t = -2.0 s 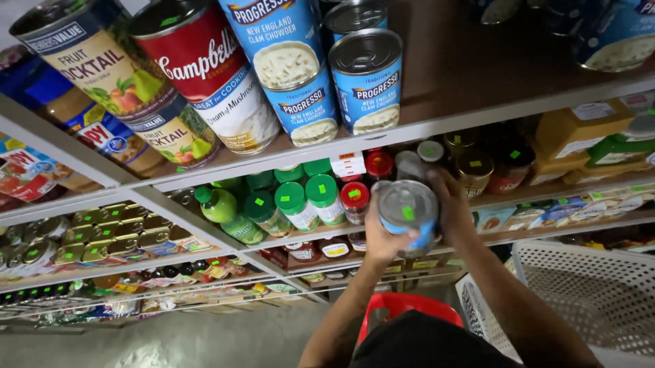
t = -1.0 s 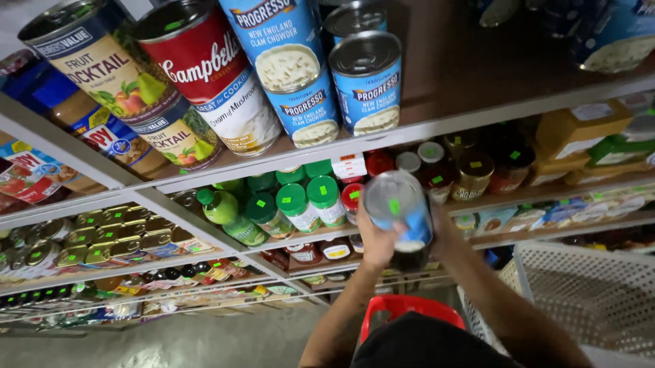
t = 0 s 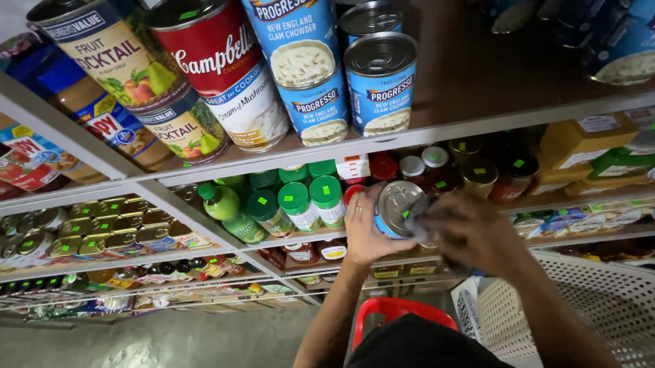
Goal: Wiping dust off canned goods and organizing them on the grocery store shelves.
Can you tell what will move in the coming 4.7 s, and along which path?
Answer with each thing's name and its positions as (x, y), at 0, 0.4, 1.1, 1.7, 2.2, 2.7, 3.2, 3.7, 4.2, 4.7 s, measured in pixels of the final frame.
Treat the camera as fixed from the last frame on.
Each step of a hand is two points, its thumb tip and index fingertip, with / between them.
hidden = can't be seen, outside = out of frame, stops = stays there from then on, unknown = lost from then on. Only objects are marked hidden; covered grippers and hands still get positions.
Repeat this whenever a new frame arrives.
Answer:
blue Progresso soup can with green sticker: (400, 211) (396, 212) (391, 197) outside outside outside outside outside outside outside
gray cleaning cloth: (435, 225) (421, 204) (423, 232) (524, 175) outside outside outside (380, 20) (360, 14) outside
left hand: (424, 240)/(386, 187) (422, 232)/(388, 186) (418, 230)/(371, 176) (561, 106)/outside outside outside outside outside outside (340, 6)/(330, 3)
right hand: (431, 241)/(430, 227) (425, 207)/(415, 194) (440, 220)/(416, 214) (491, 139)/(513, 78) outside outside outside outside outside outside

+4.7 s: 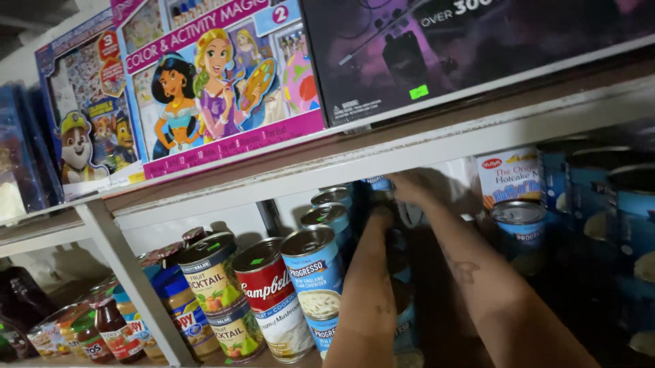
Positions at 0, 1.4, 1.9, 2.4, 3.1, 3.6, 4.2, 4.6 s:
blue Progresso soup can with green sticker: (379, 187) (338, 213) hidden hidden hidden hidden hidden hidden
blue Progresso soup can: (521, 235) (517, 350) outside outside outside outside outside outside
gray cleaning cloth: (409, 211) (552, 334) outside outside outside outside outside outside
left hand: (398, 229)/(392, 225) outside/(412, 351) outside outside outside outside outside outside
right hand: (391, 193)/(382, 175) outside/(514, 281) outside outside outside outside outside outside

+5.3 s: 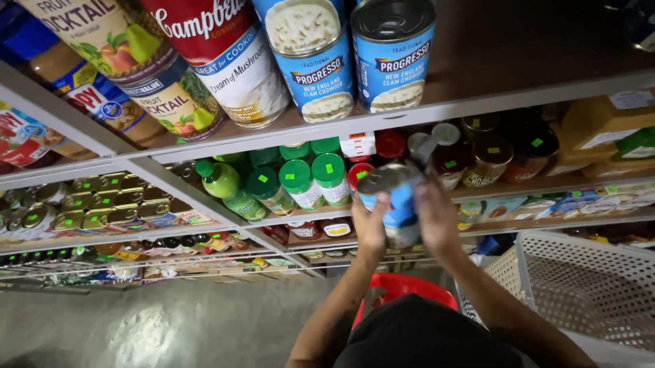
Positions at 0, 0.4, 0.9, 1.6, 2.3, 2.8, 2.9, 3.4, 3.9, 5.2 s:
blue Progresso soup can: (392, 204) (393, 214) (393, 214) (378, 209) (400, 224) (391, 207) (395, 214) (399, 216) (397, 209) (406, 204)
gray cleaning cloth: (423, 184) (438, 218) (429, 219) (457, 206) (415, 219) (384, 217) (422, 210) (424, 204) (433, 201) (422, 212)
left hand: (386, 199)/(375, 185) (390, 201)/(376, 191) (392, 202)/(376, 189) (357, 207)/(353, 196) (381, 203)/(382, 193) (391, 206)/(380, 195) (388, 204)/(382, 195) (385, 193)/(388, 192) (395, 200)/(377, 194) (428, 224)/(394, 183)
right hand: (416, 188)/(410, 191) (403, 206)/(414, 195) (414, 170)/(418, 154) (488, 185)/(477, 180) (426, 214)/(438, 199) (379, 232)/(380, 206) (413, 203)/(411, 192) (410, 202)/(409, 176) (424, 205)/(417, 190) (414, 221)/(413, 213)

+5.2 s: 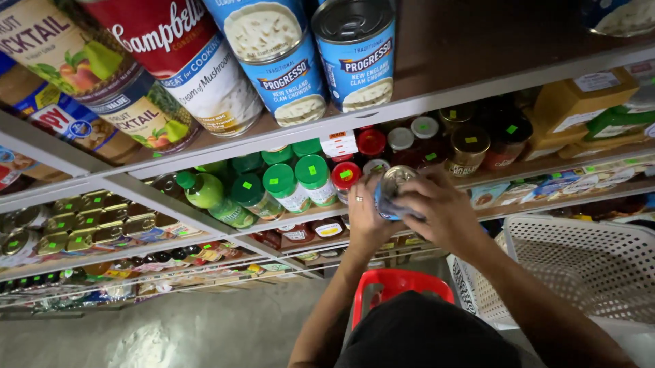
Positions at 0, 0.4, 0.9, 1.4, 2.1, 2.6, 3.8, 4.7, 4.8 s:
blue Progresso soup can: (395, 194) (397, 199) (397, 189) (396, 182) (391, 183) (401, 192) (403, 194) (425, 182) (422, 184)
gray cleaning cloth: (412, 201) (408, 192) (421, 169) (423, 204) (424, 204) (439, 208) (438, 210) (455, 206) (454, 206)
left hand: (419, 213)/(382, 174) (420, 222)/(387, 176) (387, 179)/(375, 164) (410, 185)/(375, 165) (409, 187)/(372, 164) (393, 204)/(378, 176) (393, 202)/(378, 175) (444, 214)/(411, 158) (445, 213)/(409, 162)
right hand: (405, 211)/(403, 203) (403, 193)/(406, 187) (423, 168)/(417, 149) (428, 189)/(423, 175) (425, 187)/(419, 181) (431, 176)/(422, 178) (439, 179)/(430, 179) (434, 191)/(444, 171) (447, 164)/(456, 160)

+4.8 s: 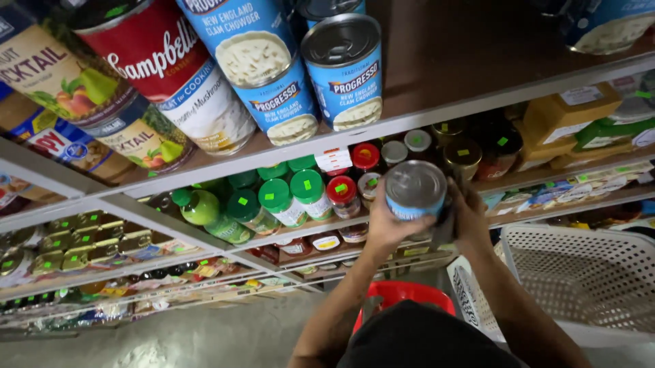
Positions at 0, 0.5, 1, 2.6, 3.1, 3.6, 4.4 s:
blue Progresso soup can: (414, 194) (410, 201) (388, 196) (403, 189) (401, 199) (407, 190) (387, 194)
gray cleaning cloth: (448, 215) (404, 190) (398, 187) (437, 222) (409, 194) (420, 177) (416, 223)
left hand: (438, 223)/(401, 173) (436, 237)/(398, 182) (367, 190)/(378, 174) (434, 217)/(383, 168) (424, 223)/(388, 183) (428, 215)/(392, 175) (395, 220)/(359, 174)
right hand: (439, 174)/(448, 170) (409, 220)/(398, 201) (391, 215)/(385, 191) (450, 203)/(449, 194) (391, 199)/(384, 185) (424, 164)/(423, 163) (390, 213)/(402, 185)

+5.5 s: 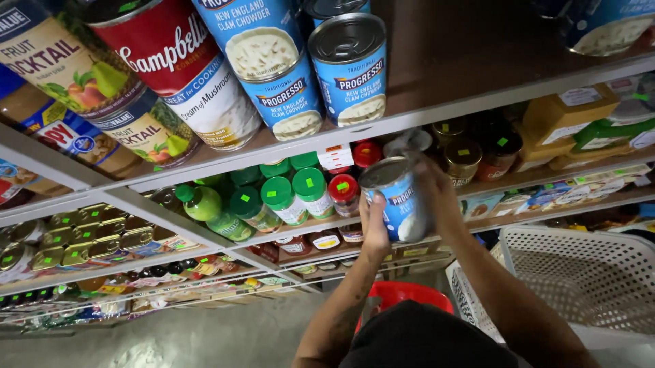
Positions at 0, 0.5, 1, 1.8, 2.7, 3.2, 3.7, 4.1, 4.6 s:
blue Progresso soup can: (395, 198) (396, 186) (398, 208) (401, 207) (389, 205) (397, 195) (407, 203) (396, 198) (427, 201)
gray cleaning cloth: (420, 184) (420, 219) (402, 208) (440, 172) (410, 202) (416, 236) (432, 229) (392, 209) (455, 245)
left hand: (383, 189)/(365, 181) (420, 209)/(379, 171) (396, 212)/(393, 187) (413, 204)/(386, 183) (396, 198)/(379, 178) (429, 220)/(381, 175) (418, 228)/(399, 183) (373, 194)/(383, 197) (422, 227)/(398, 168)
right hand: (403, 177)/(403, 155) (421, 203)/(435, 177) (387, 218)/(385, 185) (410, 173)/(440, 154) (397, 202)/(407, 181) (410, 226)/(412, 193) (439, 180)/(441, 171) (379, 226)/(381, 194) (464, 242)/(464, 184)

